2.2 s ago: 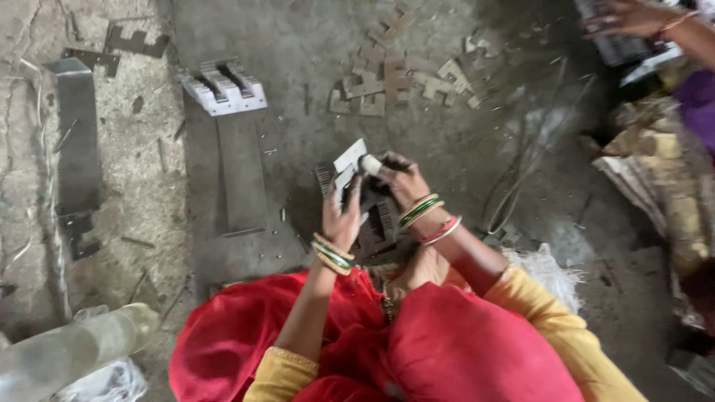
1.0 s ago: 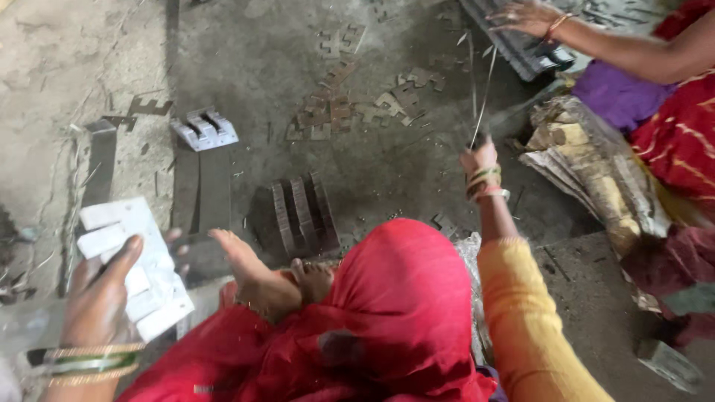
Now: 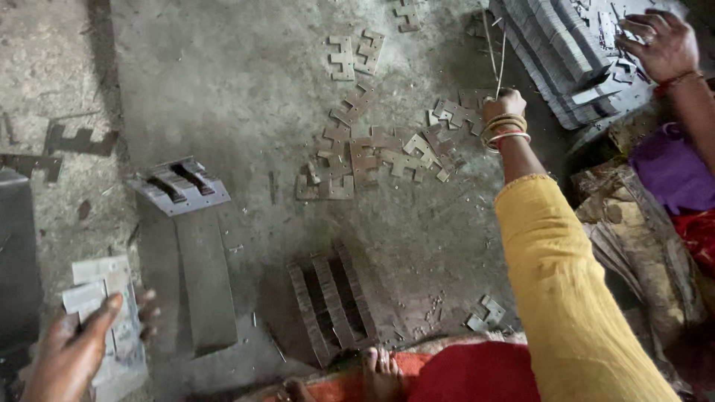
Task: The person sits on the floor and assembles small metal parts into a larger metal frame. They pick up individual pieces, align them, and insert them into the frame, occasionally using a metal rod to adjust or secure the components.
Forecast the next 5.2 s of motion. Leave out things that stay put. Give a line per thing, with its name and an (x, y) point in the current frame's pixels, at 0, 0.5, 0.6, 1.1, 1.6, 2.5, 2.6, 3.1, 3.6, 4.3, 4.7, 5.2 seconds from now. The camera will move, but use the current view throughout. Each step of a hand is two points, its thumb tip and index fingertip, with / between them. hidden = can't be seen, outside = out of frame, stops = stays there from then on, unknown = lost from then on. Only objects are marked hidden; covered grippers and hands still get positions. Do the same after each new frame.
bent wire hook tool: (495, 56) (462, 71) (476, 50) (484, 88) (485, 58) (442, 24) (423, 24) (461, 125) (526, 125) (577, 220) (524, 153) (518, 99)
handful of E-shaped metal plates: (109, 324) (211, 273) (219, 271) (242, 275) (252, 277) (252, 293) (249, 295) (247, 291) (242, 313) (252, 335) (267, 334) (252, 346)
left hand: (115, 303)/(122, 300) (219, 252)/(230, 250) (221, 257)/(233, 256) (247, 255)/(258, 256) (259, 255)/(271, 255) (259, 270)/(267, 271) (257, 271)/(269, 271) (253, 268)/(262, 266) (249, 289)/(261, 280) (258, 309)/(268, 299) (278, 312)/(289, 302) (260, 323)/(271, 315)
right hand: (491, 100)/(498, 94) (481, 117)/(487, 103) (476, 92)/(488, 84) (504, 142)/(512, 126) (475, 119)/(492, 106) (440, 79)/(453, 66) (420, 72)/(429, 58) (480, 176)/(486, 152) (545, 200)/(555, 179) (674, 324)/(663, 288) (568, 234)/(577, 204) (543, 167)/(559, 146)

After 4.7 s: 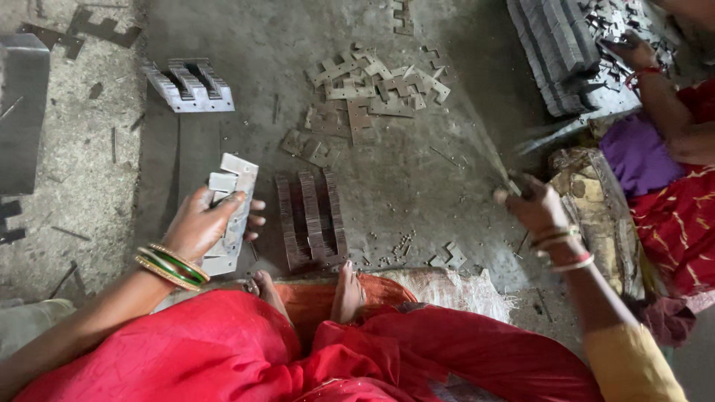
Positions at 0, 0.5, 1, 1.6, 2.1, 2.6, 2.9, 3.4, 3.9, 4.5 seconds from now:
bent wire hook tool: (487, 143) (489, 95) (407, 37) (453, 123) (458, 127) stops
handful of E-shaped metal plates: (229, 212) (215, 229) (216, 204) (185, 207) (204, 129) (256, 153) (255, 155) (248, 155) (258, 143) (257, 146)
left hand: (242, 195)/(253, 193) (225, 210)/(236, 209) (223, 202)/(234, 199) (195, 199)/(204, 193) (211, 131)/(214, 118) (239, 121)/(253, 122) (238, 130)/(255, 137) (246, 145)/(249, 147) (245, 130)/(252, 139) (260, 142)/(257, 137)
right hand: (502, 198)/(514, 177) (492, 141)/(509, 128) (405, 79)/(416, 73) (452, 189)/(464, 165) (362, 176)/(359, 160) (330, 133)/(333, 126) (310, 138)/(313, 134) (322, 119)/(328, 114) (302, 113)/(302, 101) (331, 109)/(332, 95)

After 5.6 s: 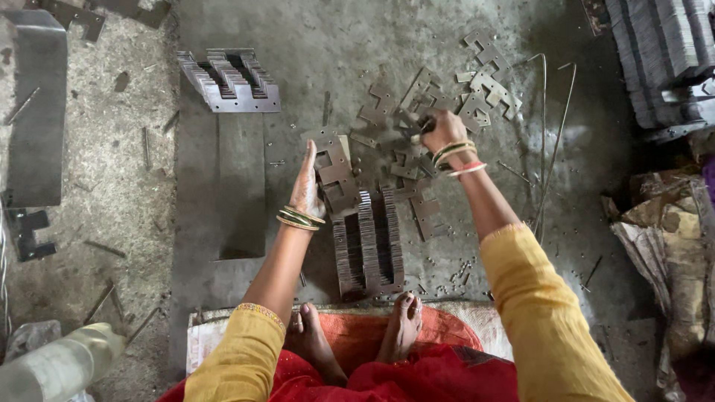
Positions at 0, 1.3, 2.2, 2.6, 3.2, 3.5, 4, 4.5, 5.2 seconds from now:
handful of E-shaped metal plates: (334, 173) (340, 181) (356, 189) (359, 194) (361, 190) (360, 189) (352, 186) (355, 185) (311, 136)
left hand: (308, 143)/(335, 144) (304, 146)/(338, 145) (339, 156)/(341, 153) (343, 159)/(346, 153) (342, 154)/(358, 157) (347, 158)/(357, 157) (325, 152)/(347, 152) (328, 151)/(358, 158) (303, 160)/(297, 141)
right hand: (419, 138)/(421, 118) (402, 155)/(412, 141) (451, 160)/(447, 138) (446, 168)/(436, 149) (430, 210)/(439, 185) (429, 192)/(421, 169) (443, 199)/(440, 173) (446, 169)/(435, 143) (362, 173)/(356, 135)

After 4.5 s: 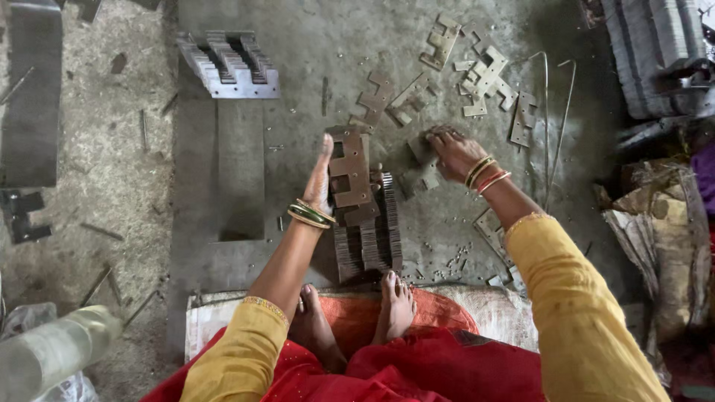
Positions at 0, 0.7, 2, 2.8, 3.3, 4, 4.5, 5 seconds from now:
handful of E-shaped metal plates: (351, 173) (307, 126) hidden hidden hidden hidden hidden hidden
dark stack of E-shaped plates: (368, 234) (368, 234) (368, 234) (368, 234) (336, 213) (339, 199) (339, 204) (206, 160)
silvery stack of E-shaped plates: (231, 66) (231, 66) (207, 61) (194, 76) stops
left hand: (324, 138)/(354, 148) (299, 150)/(294, 130) (99, 28)/(155, 18) (296, 219)/(258, 141) (316, 265)/(302, 198) (287, 229)/(315, 190) (301, 245)/(310, 207) (169, 180)/(159, 118)
right hand: (441, 159)/(430, 134) (358, 161)/(352, 122) (215, 97)/(236, 17) (332, 153)/(330, 108) (341, 258)/(342, 191) (339, 248)/(337, 196) (332, 259)/(330, 209) (211, 181)/(182, 122)

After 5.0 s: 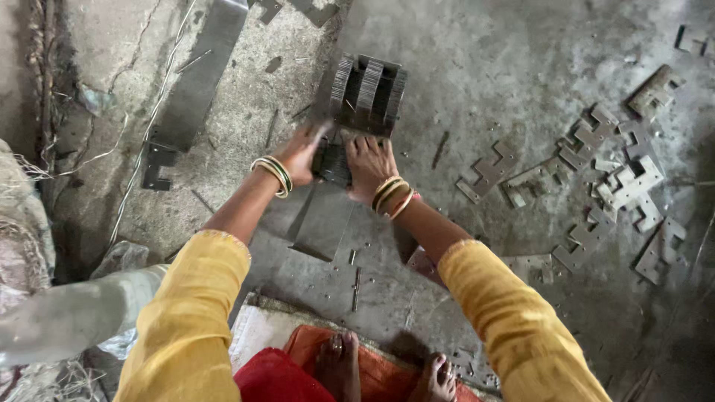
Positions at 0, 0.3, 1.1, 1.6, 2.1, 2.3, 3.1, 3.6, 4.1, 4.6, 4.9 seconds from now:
bent wire hook tool: (710, 291) (710, 291) (710, 291) (710, 291) (710, 291) (710, 291) outside outside outside outside (708, 170)
dark stack of E-shaped plates: (336, 160) (361, 115) hidden hidden hidden hidden hidden hidden hidden hidden hidden
silvery stack of E-shaped plates: (368, 93) (368, 93) (368, 93) (368, 93) (366, 86) (374, 84) (387, 98) stops
small dark block of E-shaped plates: (425, 264) (425, 264) (433, 248) (391, 224) (335, 129) (349, 126) hidden hidden hidden hidden hidden
copper-stained E-shaped plate: hidden hidden hidden hidden hidden hidden outside outside outside (688, 228) (688, 228)
left hand: (310, 174)/(328, 117) (350, 141)/(330, 79) (413, 266)/(447, 209) (367, 226)/(388, 205) (320, 147)/(297, 87) (338, 146)/(326, 91) (354, 228)/(390, 194) (289, 252)/(310, 223) (290, 259)/(307, 230) (295, 273)/(308, 241) (316, 285)/(329, 246)
right hand: (348, 190)/(347, 130) (359, 138)/(391, 85) (433, 269)/(456, 228) (410, 243)/(411, 215) (355, 146)/(371, 104) (344, 145)/(408, 120) (651, 336)/(667, 347) (683, 272)/(706, 274) (686, 248)/(703, 249) (707, 150)/(704, 168) (662, 235)/(672, 222)

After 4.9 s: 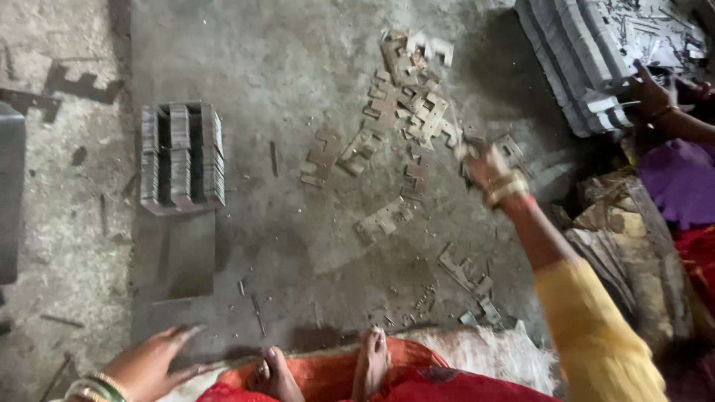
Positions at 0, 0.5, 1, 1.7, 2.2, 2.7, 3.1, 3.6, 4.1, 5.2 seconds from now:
bent wire hook tool: (445, 95) (591, 292) outside outside (466, 327) (513, 270) (535, 287) stops
grey E-shaped metal plate: hidden hidden hidden hidden hidden hidden (355, 208) (355, 214) (395, 234) (339, 253)
left hand: (200, 369)/(201, 323) (245, 383)/(256, 327) (259, 389)/(274, 330) outside/(287, 360) outside/(288, 357) (341, 261)/(336, 235) (342, 227)/(343, 200) (340, 234)/(338, 208) (389, 247)/(402, 252) (343, 240)/(343, 232)
right hand: (460, 154)/(465, 140) (558, 258)/(564, 237) (528, 338)/(535, 304) (505, 307)/(506, 273) (452, 237)/(452, 206) (507, 256)/(518, 231) (464, 287)/(470, 270) (506, 279)/(515, 280) (474, 250)/(470, 239) (409, 310)/(415, 296)

